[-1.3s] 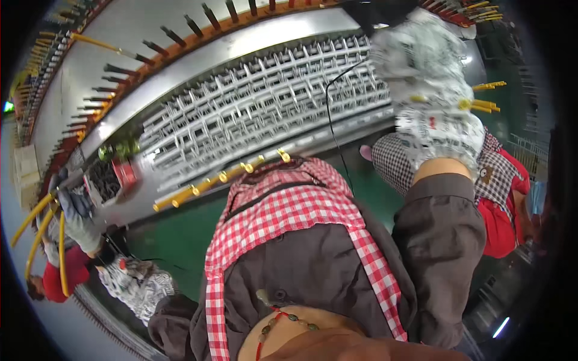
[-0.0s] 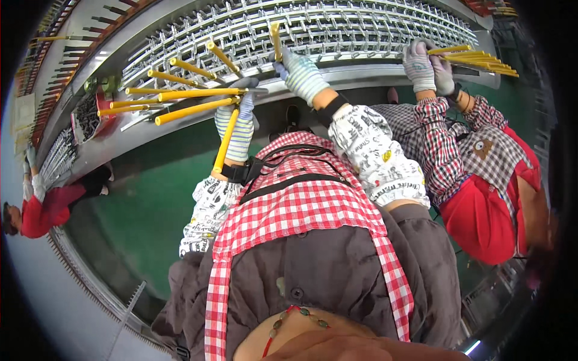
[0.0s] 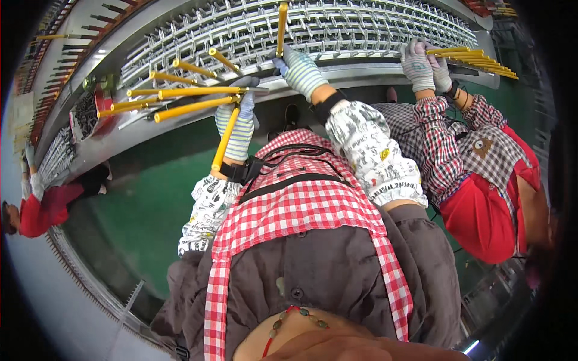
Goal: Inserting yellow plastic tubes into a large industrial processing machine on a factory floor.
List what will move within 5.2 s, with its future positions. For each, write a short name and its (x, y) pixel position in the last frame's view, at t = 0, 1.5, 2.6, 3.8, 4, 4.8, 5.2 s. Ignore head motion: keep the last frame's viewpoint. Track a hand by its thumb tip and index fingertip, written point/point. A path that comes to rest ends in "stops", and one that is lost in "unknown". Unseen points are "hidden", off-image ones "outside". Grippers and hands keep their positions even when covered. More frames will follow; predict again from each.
bunch of yellow tubes: (202, 110) (234, 49) (263, 58) stops
yellow tube: (282, 29) (294, 50) stops
yellow tube: hidden (296, 34) (314, 55) (323, 67) stops
left hand: (252, 91)/(250, 81) (265, 62)/(259, 59) (86, 65)/(102, 43) outside outside unknown
right hand: (274, 60)/(278, 53) (292, 63)/(297, 55) (311, 67)/(312, 55) outside outside unknown

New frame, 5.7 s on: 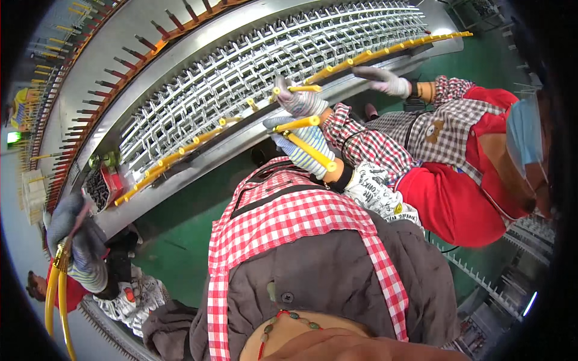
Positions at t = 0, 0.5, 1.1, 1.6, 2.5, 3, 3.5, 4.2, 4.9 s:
pair of yellow tubes: (57, 302) (119, 304) (130, 216) (106, 176) (136, 158) (160, 209) (156, 198) (170, 160) (163, 165)
pair of yellow tubes: (303, 138) (300, 148) (299, 152) (325, 170) (335, 95) (332, 86) (315, 90) (322, 75) (276, 117)
long silver peg rack: hidden hidden hidden hidden (280, 135) (309, 115) (290, 117) (234, 132) (237, 139)
left hand: (74, 245)/(67, 213) (135, 264)/(134, 245) (161, 210)/(161, 204) (127, 173)/(127, 170) (132, 189)/(129, 180) (165, 226)/(161, 221) (157, 218)/(154, 213) (169, 186)/(163, 181) (187, 154)/(182, 147)
right hand: (274, 136)/(270, 122) (278, 174)/(272, 166) (279, 179)/(273, 177) (295, 184)/(291, 179) (297, 111)/(288, 108) (302, 102)/(291, 103) (287, 107)/(277, 109) (292, 84)/(286, 85) (235, 138)/(230, 132)

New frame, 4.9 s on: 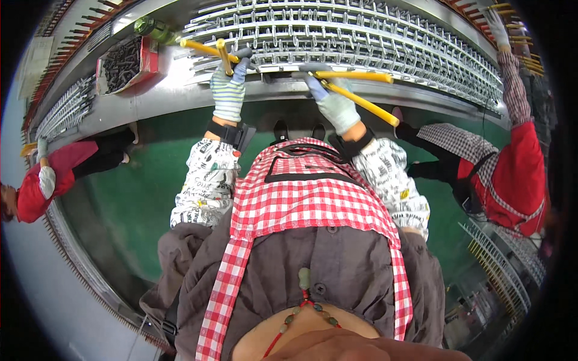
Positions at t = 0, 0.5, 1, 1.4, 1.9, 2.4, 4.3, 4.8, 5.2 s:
pair of yellow tubes: (215, 53) (256, 55) (207, 102) (236, 113) (268, 38) (267, 55) (280, 51) stops
pair of yellow tubes: (358, 89) (292, 80) (371, 104) (309, 74) (306, 63) (295, 56) (312, 50) stops
pair of yellow tubes: hidden hidden hidden hidden hidden hidden hidden (34, 105) (220, 140)
pair of yellow tubes: hidden hidden hidden hidden hidden hidden outside outside (484, 36)
left hand: (247, 59)/(247, 50) (262, 65)/(257, 56) (245, 121)/(253, 121) (274, 122)/(281, 111) (292, 58)/(295, 56) (284, 63)/(282, 57) outside (63, 78)/(68, 62) (265, 130)/(275, 114)
right hand: (307, 78)/(305, 70) (282, 71)/(284, 62) (331, 67)/(332, 57) (309, 71)/(308, 63) (303, 74)/(307, 67) (293, 67)/(300, 64) outside unknown

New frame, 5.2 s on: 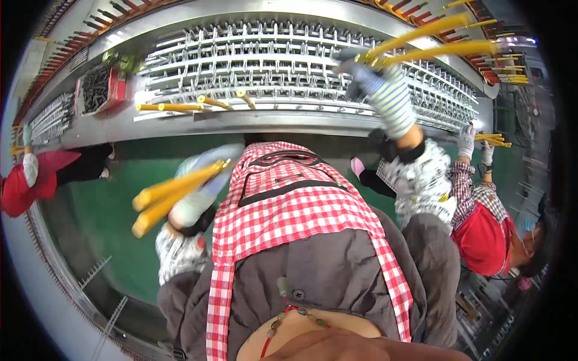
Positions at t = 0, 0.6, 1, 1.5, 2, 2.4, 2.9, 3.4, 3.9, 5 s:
pair of yellow tubes: (173, 194) (249, 93) (261, 84) (312, 86) (298, 78) (298, 78) hidden hidden hidden hidden
pair of yellow tubes: (423, 43) (315, 78) (288, 81) (327, 87) (281, 61) (198, 92) stops
pair of yellow tubes: hidden hidden hidden hidden hidden outside outside outside outside (381, 97)
left hand: (224, 169)/(233, 152) (261, 94)/(260, 87) (256, 103)/(252, 97) (296, 93)/(290, 85) (273, 83)/(264, 83) (230, 147)/(243, 137) outside outside outside outside
right hand: (351, 65)/(342, 61) (290, 97)/(290, 87) (283, 101)/(285, 90) (307, 95)/(311, 91) (281, 85)/(287, 83) (322, 102)/(320, 85) outside outside outside (341, 90)/(340, 86)

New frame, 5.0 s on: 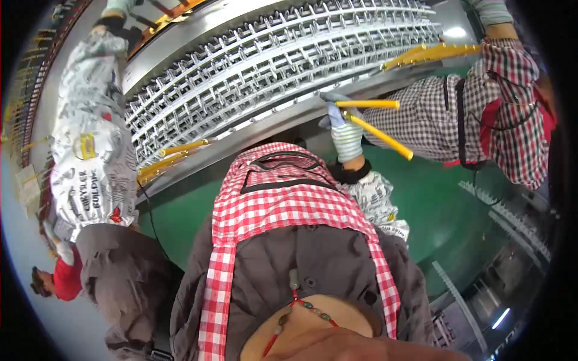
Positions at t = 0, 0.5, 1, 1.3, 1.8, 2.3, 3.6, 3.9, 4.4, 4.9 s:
long silver peg rack: (289, 103) (289, 103) (289, 103) (289, 103) (289, 103) (289, 103) (305, 129) (318, 133) (317, 173) (317, 173)
bunch of yellow tubes: outside outside (126, 124) (213, 278) (226, 178) (214, 230) (256, 134) hidden hidden hidden
pair of yellow tubes: (372, 119) (383, 115) (362, 104) (371, 174) (290, 108) (272, 96) (272, 96) hidden hidden hidden
right hand: (327, 105)/(324, 98) (338, 96)/(334, 89) (329, 100)/(329, 95) (339, 127)/(339, 114) (273, 129)/(273, 123) (285, 170)/(281, 149) (321, 101)/(326, 96) (333, 101)/(339, 90) (327, 169)/(327, 163) (315, 157)/(315, 148)

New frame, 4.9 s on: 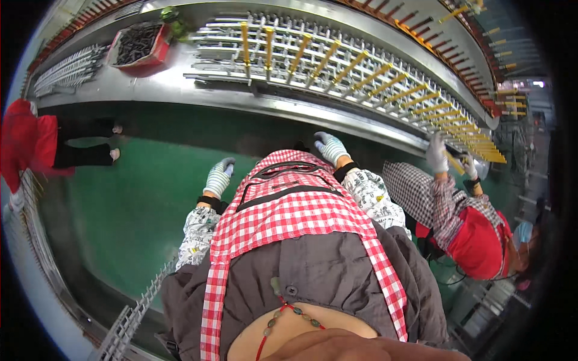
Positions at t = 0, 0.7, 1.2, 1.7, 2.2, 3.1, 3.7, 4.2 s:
long silver peg rack: hidden (382, 127) (373, 119) (360, 120) (342, 143) (346, 92) (344, 86) (365, 100)
left hand: (232, 166)/(234, 161) (244, 183)/(247, 179) (251, 83)/(257, 69) (197, 111)/(199, 102) (193, 141)/(190, 135) (237, 82)/(244, 73) (231, 83)/(239, 74) outside
right hand: (318, 142)/(319, 134) (381, 135)/(393, 126) (364, 122)/(374, 114) (344, 118)/(348, 111) (341, 144)/(348, 138) (362, 93)/(365, 92) (353, 85)/(359, 89) (346, 97)/(353, 97)

